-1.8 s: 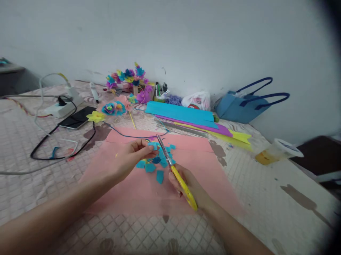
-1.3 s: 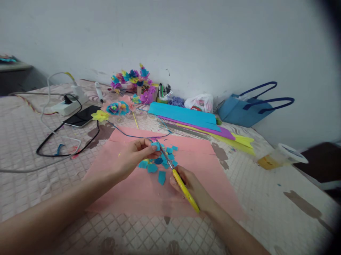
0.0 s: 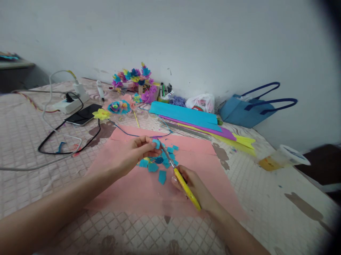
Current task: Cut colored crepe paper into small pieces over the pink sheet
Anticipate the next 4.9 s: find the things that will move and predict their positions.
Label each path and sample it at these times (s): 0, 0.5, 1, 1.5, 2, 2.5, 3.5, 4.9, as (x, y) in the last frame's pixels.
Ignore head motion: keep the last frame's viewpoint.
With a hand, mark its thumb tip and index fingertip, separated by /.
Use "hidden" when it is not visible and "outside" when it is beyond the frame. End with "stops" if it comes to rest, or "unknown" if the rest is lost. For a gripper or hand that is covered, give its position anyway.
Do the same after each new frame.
scissors with yellow and red handles: (175, 170) (175, 170) (176, 170) (176, 170) (176, 170) (179, 163) (184, 160) (180, 161)
small blue crepe paper piece: (157, 144) (156, 143) (156, 144) (156, 145) (156, 144) (161, 151) (168, 172) (163, 154)
left hand: (158, 144)/(152, 146) (159, 143)/(152, 145) (158, 144)/(152, 147) (157, 145)/(152, 147) (157, 144)/(152, 146) (163, 151)/(157, 154) (166, 174)/(173, 167) (165, 155)/(159, 158)
right hand: (167, 180)/(178, 182) (168, 181)/(178, 182) (172, 180)/(179, 185) (173, 178)/(182, 182) (171, 179)/(178, 183) (176, 169)/(176, 178) (171, 177)/(174, 172) (176, 166)/(175, 175)

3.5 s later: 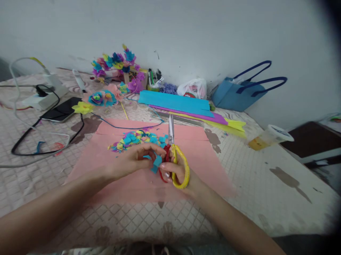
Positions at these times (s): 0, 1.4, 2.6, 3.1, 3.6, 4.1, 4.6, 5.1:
scissors with yellow and red handles: (173, 147) (170, 149) (164, 159) stops
small blue crepe paper piece: (158, 161) (152, 144) (142, 133) (141, 132) (141, 133) (141, 133) (139, 135) (136, 136)
left hand: (156, 163)/(163, 156) (153, 144)/(147, 148) (143, 133)/(138, 137) (144, 133)/(137, 136) (144, 133)/(138, 135) (143, 132)/(136, 135) (142, 134)/(136, 137) (139, 136)/(134, 138)
right hand: (160, 166)/(165, 161) (165, 154)/(166, 163) (155, 169)/(166, 169) (156, 168)/(167, 169) (157, 168)/(168, 169) (159, 169)/(168, 170) (158, 170)/(169, 170) (160, 170)/(171, 172)

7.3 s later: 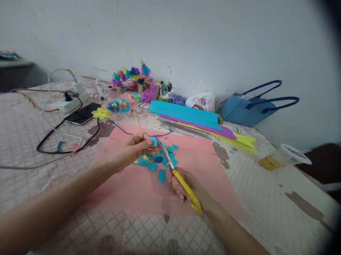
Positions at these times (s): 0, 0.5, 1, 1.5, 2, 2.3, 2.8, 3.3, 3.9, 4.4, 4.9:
scissors with yellow and red handles: (174, 170) (172, 169) (172, 170) (172, 170) (175, 165) (175, 166) (175, 165) (178, 161) (173, 162) (178, 159) (180, 157)
small blue crepe paper piece: (143, 162) (143, 162) (143, 162) (143, 162) (143, 162) (143, 162) (143, 160) (151, 154) (168, 172) (170, 172) (172, 172)
left hand: (155, 142)/(149, 145) (156, 144)/(151, 146) (155, 143)/(151, 146) (154, 142)/(150, 145) (139, 144)/(138, 145) (137, 141)/(136, 142) (144, 162)/(146, 161) (151, 156)/(151, 153) (166, 175)/(166, 167) (164, 172)/(165, 166) (162, 175)/(166, 175)
right hand: (170, 178)/(174, 184) (166, 178)/(175, 184) (165, 177)/(175, 183) (166, 176)/(176, 182) (171, 171)/(180, 179) (170, 172)/(179, 179) (170, 172)/(181, 179) (172, 168)/(179, 176) (163, 177)/(170, 170) (167, 172)/(173, 168) (169, 171)/(174, 167)

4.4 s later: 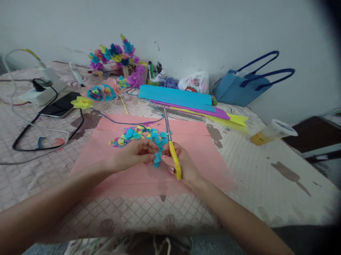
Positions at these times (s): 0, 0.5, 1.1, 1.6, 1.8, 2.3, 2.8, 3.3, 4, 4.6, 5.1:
scissors with yellow and red handles: (170, 143) (173, 142) (172, 142) (175, 141) (171, 144) (175, 142) (173, 147) (167, 156) stops
small blue crepe paper piece: (158, 157) (160, 156) (160, 158) (157, 156) (157, 159) (160, 154) (146, 142) (131, 131) stops
left hand: (157, 157)/(158, 152) (156, 160)/(159, 160) (161, 159)/(159, 160) (160, 156)/(158, 158) (159, 162)/(161, 153) (161, 156)/(159, 152) (153, 143)/(146, 144) (144, 135)/(139, 136) stops
right hand: (160, 157)/(166, 153) (161, 155)/(167, 151) (161, 156)/(166, 152) (163, 151)/(169, 151) (159, 159)/(166, 153) (162, 154)/(169, 151) (168, 157)/(170, 161) (160, 167)/(172, 168) (166, 171)/(170, 168) stops

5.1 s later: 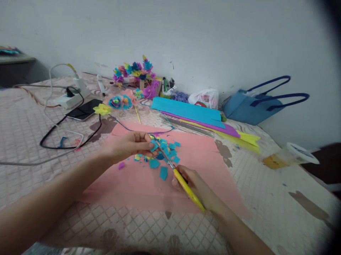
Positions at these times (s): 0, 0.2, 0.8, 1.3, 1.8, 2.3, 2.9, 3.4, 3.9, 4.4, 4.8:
scissors with yellow and red handles: (175, 170) (175, 170) (178, 164) (178, 158) (186, 156) (190, 154) (188, 155) stops
small blue crepe paper piece: (155, 145) (154, 145) (157, 147) (168, 173) (168, 173) (170, 170) stops
left hand: (156, 146)/(151, 146) (156, 146)/(150, 146) (159, 150)/(153, 149) (170, 174)/(170, 175) (169, 172)/(174, 167) (165, 171)/(171, 172) (170, 170)/(168, 170) (172, 170)/(169, 165) (171, 171)/(169, 166) (170, 174)/(170, 167) (170, 171)/(167, 169)
right hand: (173, 183)/(177, 182) (172, 182)/(175, 182) (174, 171)/(177, 179) (170, 173)/(170, 176) (172, 170)/(176, 168) (174, 166)/(178, 164) (172, 169)/(177, 167) stops

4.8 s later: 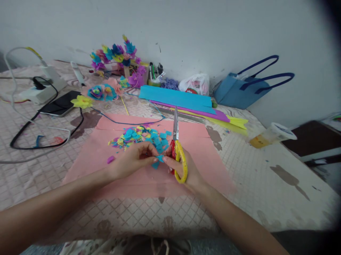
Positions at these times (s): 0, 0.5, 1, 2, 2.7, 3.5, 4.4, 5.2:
left hand: (160, 160)/(157, 158) (160, 159)/(156, 160) (160, 159)/(157, 155) (162, 162)/(158, 164) (161, 158)/(158, 164) (161, 158)/(156, 164) (163, 161)/(157, 166) (163, 165)/(159, 169)

